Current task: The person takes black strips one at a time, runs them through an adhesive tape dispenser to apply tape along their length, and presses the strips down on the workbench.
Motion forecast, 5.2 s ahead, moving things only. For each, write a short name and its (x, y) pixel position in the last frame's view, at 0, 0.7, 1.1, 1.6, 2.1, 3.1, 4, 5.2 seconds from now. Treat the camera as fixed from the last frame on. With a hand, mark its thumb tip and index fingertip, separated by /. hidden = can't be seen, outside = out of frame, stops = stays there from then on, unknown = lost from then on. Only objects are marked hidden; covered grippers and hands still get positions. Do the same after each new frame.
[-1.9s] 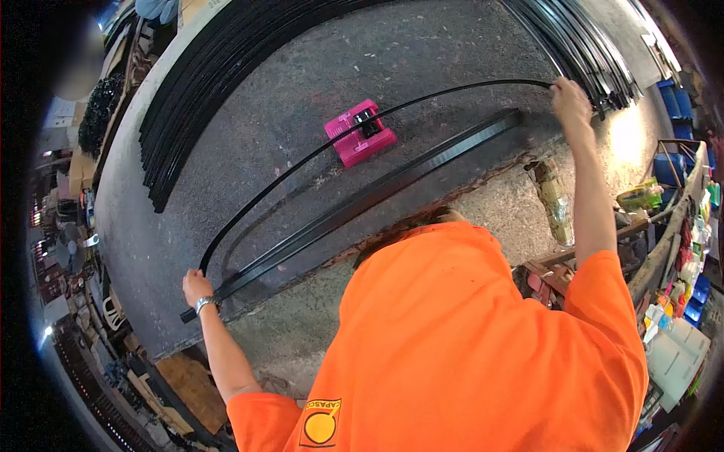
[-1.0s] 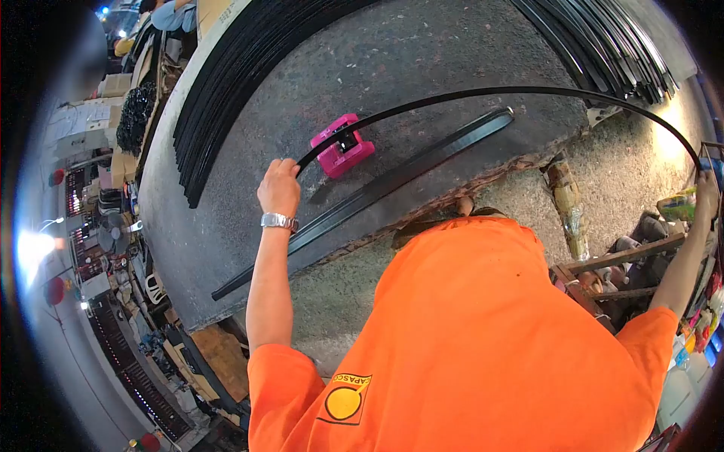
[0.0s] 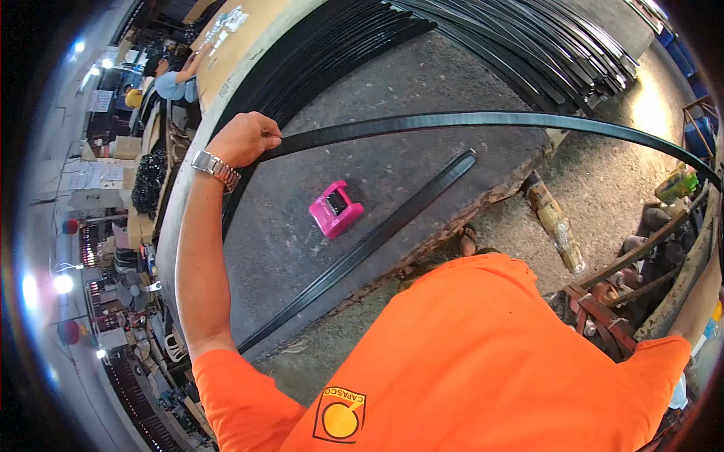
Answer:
long black strip: (503, 119) (456, 89) (430, 90) (376, 117) (312, 208) (341, 191) (492, 133) (472, 93)
left hand: (271, 142)/(269, 139) (196, 155)/(195, 150) (190, 154)/(188, 150) (196, 207)/(193, 206) (209, 308)/(208, 308) (243, 299)/(242, 299) (307, 227)/(309, 224) (260, 128)/(258, 125)

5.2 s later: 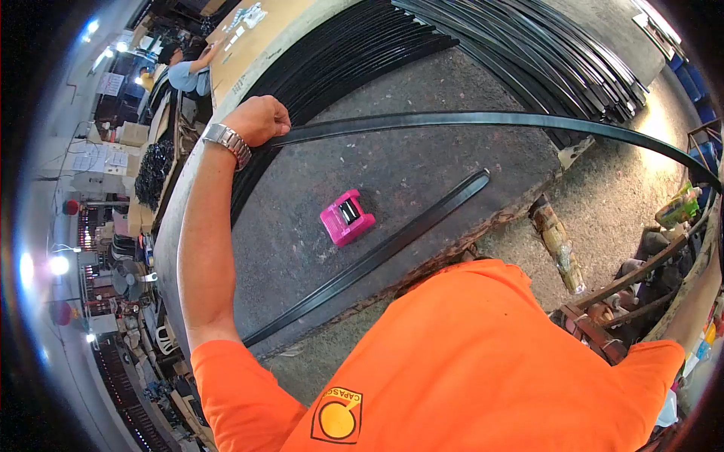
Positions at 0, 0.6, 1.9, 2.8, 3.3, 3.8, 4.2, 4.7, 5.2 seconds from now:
long black strip: (498, 119) (490, 108) (382, 127) (289, 265) (335, 239) (369, 208) (398, 165) (359, 130) (344, 139)
left hand: (282, 131)/(280, 127) (218, 138)/(214, 138) (149, 231)/(148, 228) (180, 387)/(181, 390) (206, 364)/(207, 365) (234, 324)/(233, 324) (222, 284)/(222, 286) (166, 280)/(166, 280) (154, 282)/(153, 282)

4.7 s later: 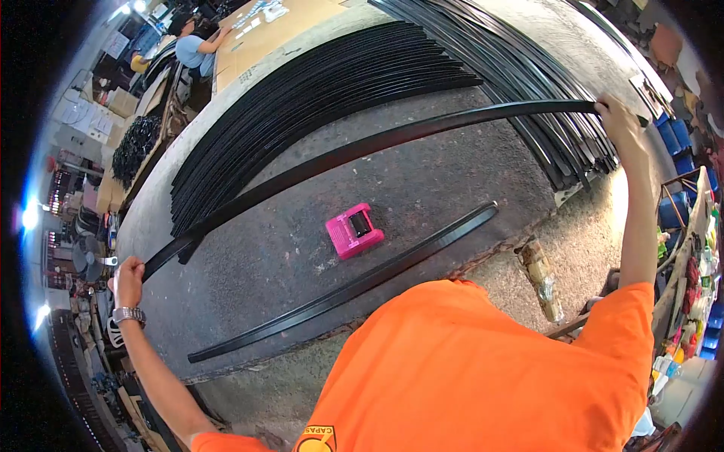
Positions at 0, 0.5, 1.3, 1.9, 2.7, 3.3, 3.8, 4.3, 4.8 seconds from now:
long black strip: (362, 147) (345, 153) (371, 146) (335, 169) (331, 179) (339, 194) stops
left hand: (139, 265)/(139, 265) (126, 265)/(124, 265) (134, 277)/(132, 278) (151, 296)/(154, 296) (225, 314)/(221, 312) (246, 304)/(233, 302) (246, 304)/(233, 302) (243, 299)/(232, 297) (248, 252)/(237, 238)
right hand: (599, 104)/(601, 104) (566, 104)/(568, 101) (585, 108)/(586, 109) (514, 79)/(511, 76) (456, 181)/(460, 169) (450, 198)/(456, 180) (462, 193)/(466, 176) (451, 201)/(455, 182) (440, 163)/(434, 134)

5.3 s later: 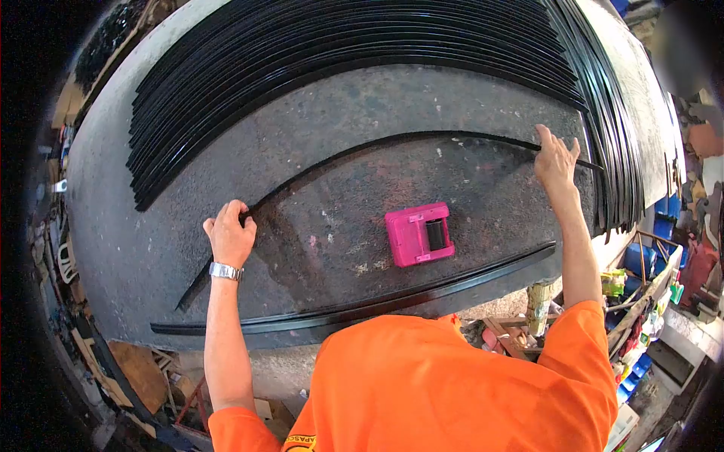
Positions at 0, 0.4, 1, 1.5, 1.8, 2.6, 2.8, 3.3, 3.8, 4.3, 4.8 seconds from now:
long black strip: (379, 141) (338, 175) (338, 199) (340, 207) (339, 206) (338, 204) (336, 206) (324, 209) stops
left hand: (246, 220)/(242, 212) (213, 246)/(212, 240) (210, 269)/(208, 266) (212, 269)/(209, 264) (212, 268)/(209, 264) (210, 268)/(208, 264) (197, 272)/(195, 268) (173, 285)/(170, 281) stops
right hand: (546, 154)/(538, 127) (518, 141)/(505, 115) (288, 293)/(277, 265) (260, 288)/(248, 259) (257, 287)/(244, 258) (253, 290)/(241, 261) (272, 286)/(264, 257) (301, 280)/(298, 254) (270, 277)/(257, 249) (275, 269)/(267, 239) (281, 267)/(274, 237)

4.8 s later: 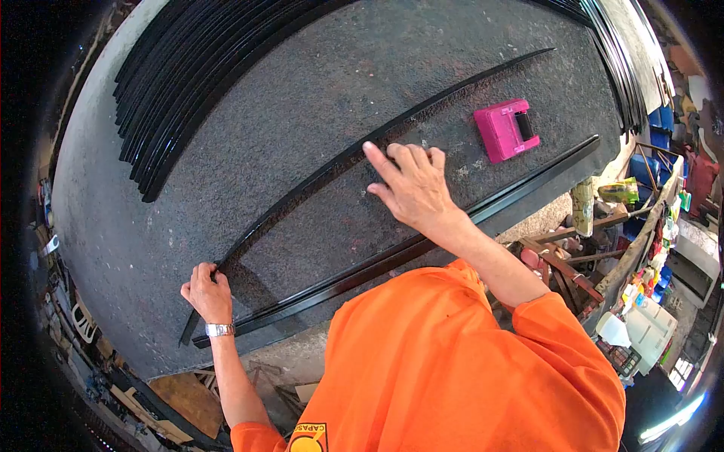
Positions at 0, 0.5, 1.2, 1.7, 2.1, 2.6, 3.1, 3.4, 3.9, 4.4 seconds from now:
long black strip: (351, 154) (350, 153) (337, 165) (335, 167) (353, 151) (349, 151) (320, 167) stops
left hand: (215, 273)/(212, 269) (215, 273)/(212, 269) (215, 274)/(212, 270) (215, 273)/(211, 269) (216, 274)/(212, 269) (214, 274)/(211, 270) (196, 296)/(193, 291) stops
right hand: (377, 188)/(372, 146) (400, 170)/(402, 127) (322, 231)/(301, 195) (361, 207)/(346, 166) (389, 205)/(388, 164) (406, 184)/(411, 142) (375, 206)/(367, 168) (358, 204)/(346, 164) (376, 180)/(373, 138) (411, 153)/(419, 111)

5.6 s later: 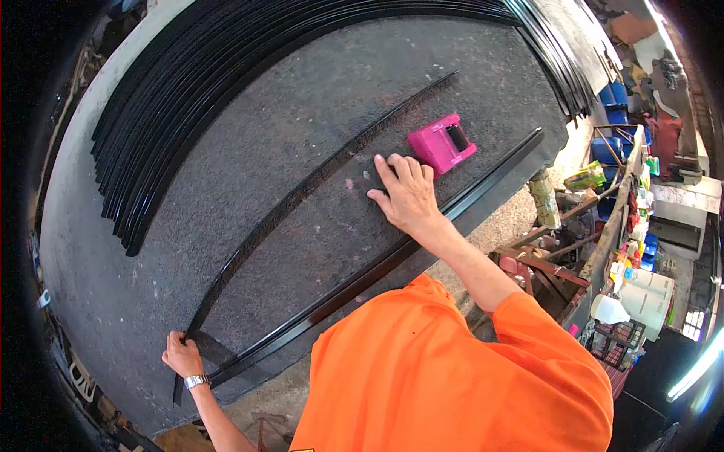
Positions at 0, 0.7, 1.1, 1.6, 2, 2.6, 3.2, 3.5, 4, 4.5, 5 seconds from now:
long black strip: (285, 205) (280, 200) (272, 204) (297, 179) (349, 128) (392, 104) (402, 107) stops
left hand: (184, 341)/(180, 337) (182, 339)/(179, 334) (200, 305)/(195, 297) (274, 207)/(270, 199) (338, 141)/(335, 133) (392, 110)/(393, 101) (397, 115)/(402, 108) stops
right hand: (374, 194)/(381, 159) (385, 224)/(384, 203) (435, 217)/(434, 194) (507, 147)/(507, 129) (500, 139)/(489, 127) (489, 115)/(491, 86) (468, 110)/(470, 77) (468, 105)/(471, 73) (473, 102)/(476, 71) (480, 95)/(484, 66) (492, 85)/(498, 59)

